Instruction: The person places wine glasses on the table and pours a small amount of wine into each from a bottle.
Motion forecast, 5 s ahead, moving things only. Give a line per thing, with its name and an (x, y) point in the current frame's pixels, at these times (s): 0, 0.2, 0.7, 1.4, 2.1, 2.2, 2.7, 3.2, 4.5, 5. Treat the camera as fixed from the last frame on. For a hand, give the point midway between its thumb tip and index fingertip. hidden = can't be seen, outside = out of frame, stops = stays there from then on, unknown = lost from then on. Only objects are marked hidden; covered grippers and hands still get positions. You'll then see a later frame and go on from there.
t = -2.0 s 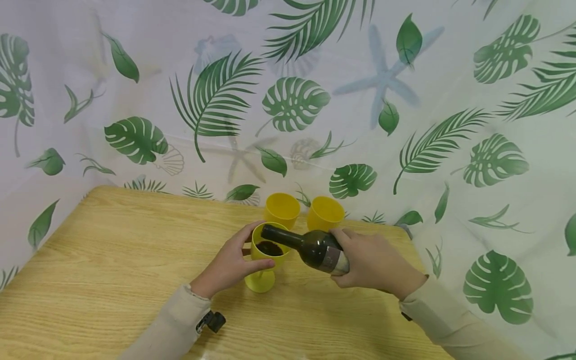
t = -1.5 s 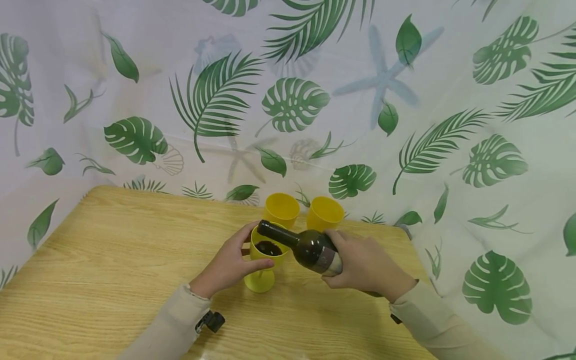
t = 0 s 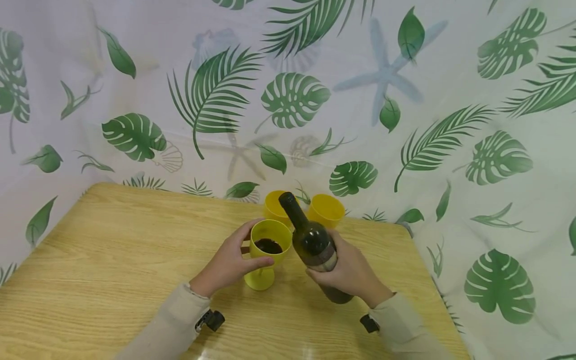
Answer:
dark green wine bottle: (318, 251) (316, 249) (332, 241) (372, 240) (377, 243) stops
lemon-yellow plastic goblet: (267, 252) (267, 252) (268, 252) (268, 252) (267, 252) (267, 252) (267, 252) (252, 232) (226, 203) (226, 203)
right hand: (318, 245) (316, 243) (332, 231) (370, 229) (375, 234) stops

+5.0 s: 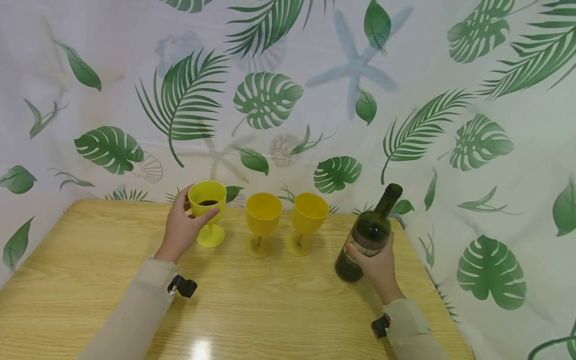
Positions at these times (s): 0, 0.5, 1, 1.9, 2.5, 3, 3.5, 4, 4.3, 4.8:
golden-yellow plastic goblet: (262, 221) (262, 221) (262, 221) (262, 221) (262, 221) (262, 221) (263, 222) (263, 223) (264, 227) (261, 238)
left hand: (222, 194) (222, 195) (223, 196) (239, 214) (260, 230) (265, 221) (270, 213) (274, 212) (275, 215) (272, 226)

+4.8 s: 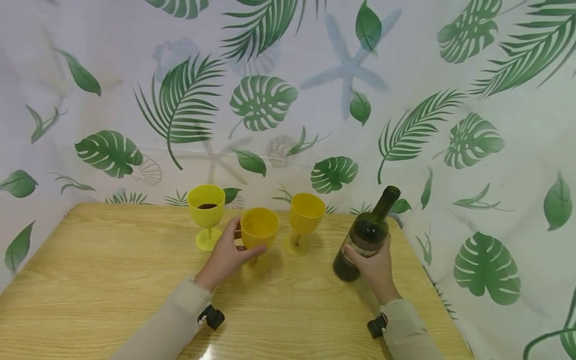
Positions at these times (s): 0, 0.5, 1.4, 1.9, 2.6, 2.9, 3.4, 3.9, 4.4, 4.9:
dark green wine bottle: (365, 238) (365, 238) (365, 240) (364, 241) (360, 245) (354, 249) (348, 251) (340, 251) (327, 255) (320, 254)
golden-yellow plastic goblet: (258, 237) (255, 248) (251, 255) stops
left hand: (270, 226) (268, 237) (262, 237) stops
right hand: (362, 229) (360, 230) (359, 233) (357, 233) (355, 237) (350, 240) (347, 239) (338, 242) (327, 247) (323, 247)

